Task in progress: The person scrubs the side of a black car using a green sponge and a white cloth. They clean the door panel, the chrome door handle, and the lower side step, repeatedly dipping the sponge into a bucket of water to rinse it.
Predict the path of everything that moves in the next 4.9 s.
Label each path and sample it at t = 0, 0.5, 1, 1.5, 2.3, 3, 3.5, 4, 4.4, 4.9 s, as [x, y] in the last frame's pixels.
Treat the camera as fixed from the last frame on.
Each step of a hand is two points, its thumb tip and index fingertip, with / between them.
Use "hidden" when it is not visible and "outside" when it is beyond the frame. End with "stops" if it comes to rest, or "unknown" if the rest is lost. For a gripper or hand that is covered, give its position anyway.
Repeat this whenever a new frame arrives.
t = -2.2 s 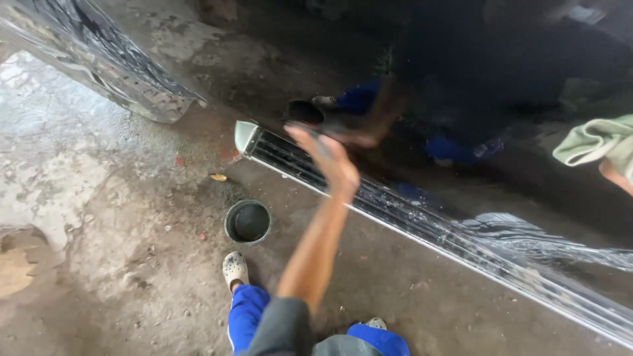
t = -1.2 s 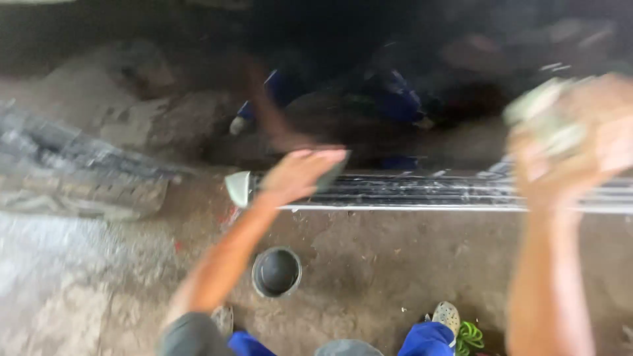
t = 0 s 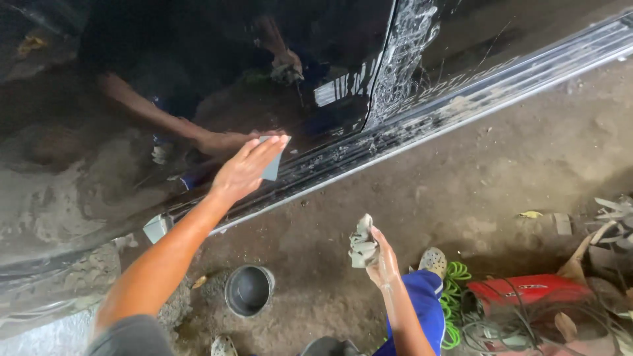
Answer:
gray-green flat scrubbing pad: [270, 158] [330, 120] [345, 124] [350, 130] [246, 160] [330, 112] [328, 93] [282, 205] [292, 216] [212, 118]
crumpled white cloth: [363, 243] [361, 238] [362, 234] [367, 237] [375, 230] [358, 227] [332, 231] [281, 237] [267, 251] outside
left hand: [266, 170]/[293, 137] [316, 121]/[345, 95] [332, 130]/[356, 98] [321, 154]/[347, 114] [240, 171]/[268, 138] [307, 125]/[336, 92] [311, 107]/[344, 69] [281, 220]/[290, 224] [281, 237]/[283, 219] outside
right hand: [373, 229]/[358, 229] [374, 225]/[361, 224] [377, 222]/[364, 220] [381, 223]/[367, 220] [396, 217]/[374, 211] [382, 215]/[362, 209] [354, 216]/[337, 211] [306, 219]/[313, 205] [297, 211]/[300, 207] [208, 113]/[249, 97]

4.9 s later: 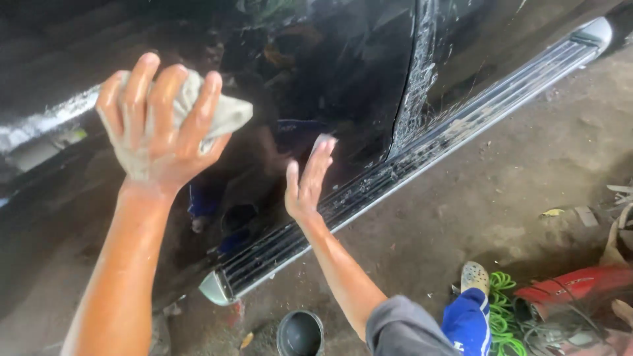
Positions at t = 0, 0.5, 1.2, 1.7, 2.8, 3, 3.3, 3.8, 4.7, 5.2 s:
gray-green flat scrubbing pad: [320, 148] [367, 105] [375, 133] [377, 105] [404, 71] [300, 130] [363, 86] [312, 132] [374, 122] [379, 127]
crumpled white cloth: [193, 107] [180, 113] [178, 113] [311, 48] [127, 174] [123, 176] [130, 169] [124, 168] [130, 163] [129, 167]
left hand: [222, 113]/[210, 77] [222, 122]/[198, 88] [223, 128]/[196, 89] [353, 67]/[340, 62] [150, 164]/[152, 157] [148, 161]/[151, 156] [151, 158]/[155, 153] [148, 158]/[150, 152] [155, 154]/[152, 150] [159, 157]/[150, 151]
right hand: [316, 145]/[351, 126] [342, 120]/[372, 103] [359, 130]/[381, 112] [345, 129]/[373, 113] [370, 91]/[400, 74] [299, 132]/[331, 109] [329, 108]/[361, 88] [310, 136]/[340, 120] [348, 136]/[372, 125] [357, 137]/[379, 131]

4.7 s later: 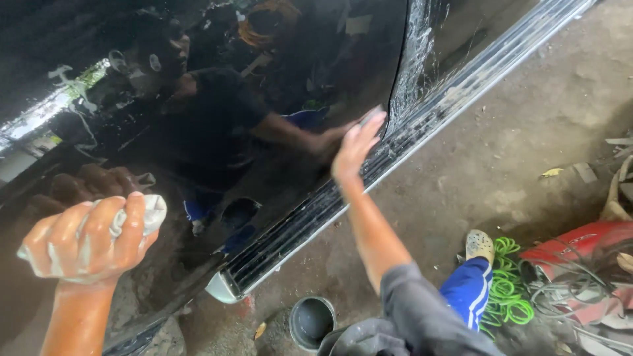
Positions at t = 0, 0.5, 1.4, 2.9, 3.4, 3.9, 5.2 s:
gray-green flat scrubbing pad: [370, 119] [377, 122] [365, 111] [311, 143] [220, 221] [142, 273] [345, 102]
crumpled white cloth: [114, 220] [113, 223] [111, 233] [111, 238] [110, 200] outside outside
left hand: [140, 204]/[134, 201] [144, 205]/[133, 202] [168, 219]/[127, 209] [129, 213]/[126, 214] [157, 198]/[141, 210] outside [18, 281]/[2, 286]
right hand: [344, 138]/[369, 122] [354, 136]/[377, 125] [336, 130]/[365, 114] [295, 156]/[331, 139] [251, 207]/[258, 180] [197, 229]/[174, 251] [322, 125]/[345, 109]

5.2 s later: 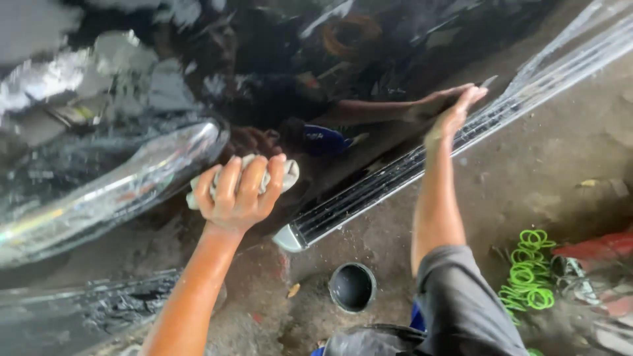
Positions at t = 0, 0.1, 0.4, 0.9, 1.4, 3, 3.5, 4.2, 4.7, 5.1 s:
gray-green flat scrubbing pad: [484, 86] [466, 97] [549, 69] [455, 94] [471, 129] [438, 155] [438, 162] [463, 127] [396, 167] [394, 164]
crumpled white cloth: [252, 178] [256, 177] [251, 179] [254, 182] [264, 187] hidden hidden hidden [281, 179] [279, 191]
left hand: [275, 160]/[277, 158] [282, 159]/[282, 156] [274, 172]/[276, 178] [273, 170]/[278, 169] [282, 175]/[287, 174] unknown
right hand: [461, 101]/[473, 93] [441, 113]/[458, 102] [513, 93]/[534, 85] [434, 107]/[467, 93] [456, 135]/[471, 129] [424, 159]/[443, 153] [437, 163]/[451, 156] [450, 134]/[469, 126] [378, 175]/[400, 165] [390, 173]/[397, 160]

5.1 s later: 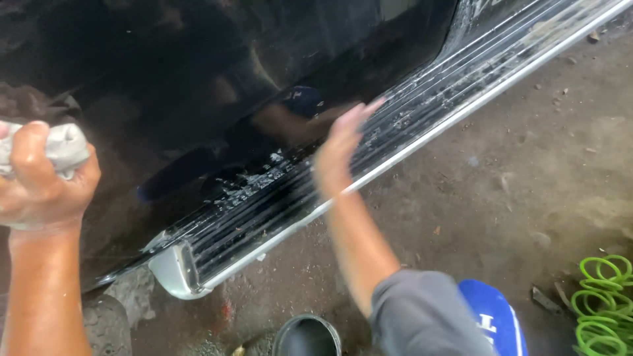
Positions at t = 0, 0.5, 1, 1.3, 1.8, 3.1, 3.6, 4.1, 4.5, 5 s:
gray-green flat scrubbing pad: [364, 112] [347, 122] [270, 174] [361, 98] [343, 74] [384, 57] [341, 100] [308, 139] [236, 173] [230, 149]
crumpled white cloth: [44, 150] [38, 164] [1, 181] [10, 183] outside outside outside outside outside outside
left hand: [61, 136]/[37, 131] [49, 167]/[15, 152] [56, 175]/[19, 161] [46, 176]/[20, 160] [59, 177]/[12, 173] [13, 181]/[1, 175] [40, 168]/[24, 165] [170, 131]/[154, 132] [43, 207]/[31, 201] [75, 331]/[66, 352]
right hand: [357, 127]/[371, 108] [313, 139]/[358, 118] [262, 190]/[288, 154] [336, 128]/[370, 104] [337, 111]/[368, 65] [352, 95]/[369, 54] [319, 128]/[328, 89] [294, 164]/[270, 149] [238, 161]/[227, 169] [217, 179]/[195, 165]

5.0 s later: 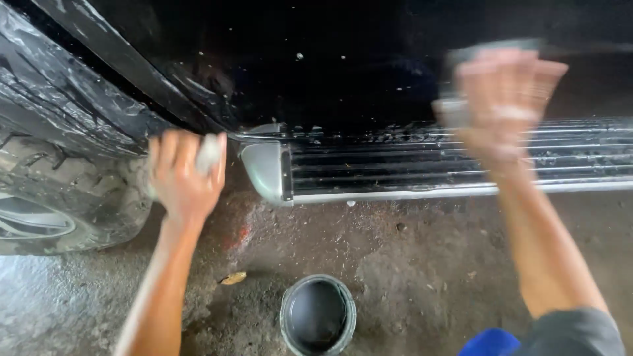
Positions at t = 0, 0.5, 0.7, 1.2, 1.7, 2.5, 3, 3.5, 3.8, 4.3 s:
gray-green flat scrubbing pad: [485, 77] [351, 79] [269, 97] [231, 88] [303, 223] [337, 117] [349, 159] [374, 153] [261, 142] [301, 144]
crumpled white cloth: [198, 158] [333, 294] [330, 297] [322, 306] [311, 317] [310, 323] [312, 323] [313, 323] [313, 323] [327, 320]
left hand: [227, 140]/[208, 152] [357, 298]/[335, 286] [353, 317]/[334, 297] [353, 323]/[338, 301] [303, 245]/[302, 212] [320, 129]/[340, 99] [325, 159]/[364, 145] [354, 144]/[390, 131] [273, 156]/[303, 140] [302, 143]/[334, 135]
right hand: [431, 97]/[435, 71] [329, 102]/[320, 70] [279, 105]/[262, 74] [266, 111]/[212, 96] [307, 217]/[306, 210] [306, 307]/[305, 303] [314, 349]/[294, 318] [316, 337]/[303, 312] [314, 326]/[314, 309] [329, 307]/[315, 302]

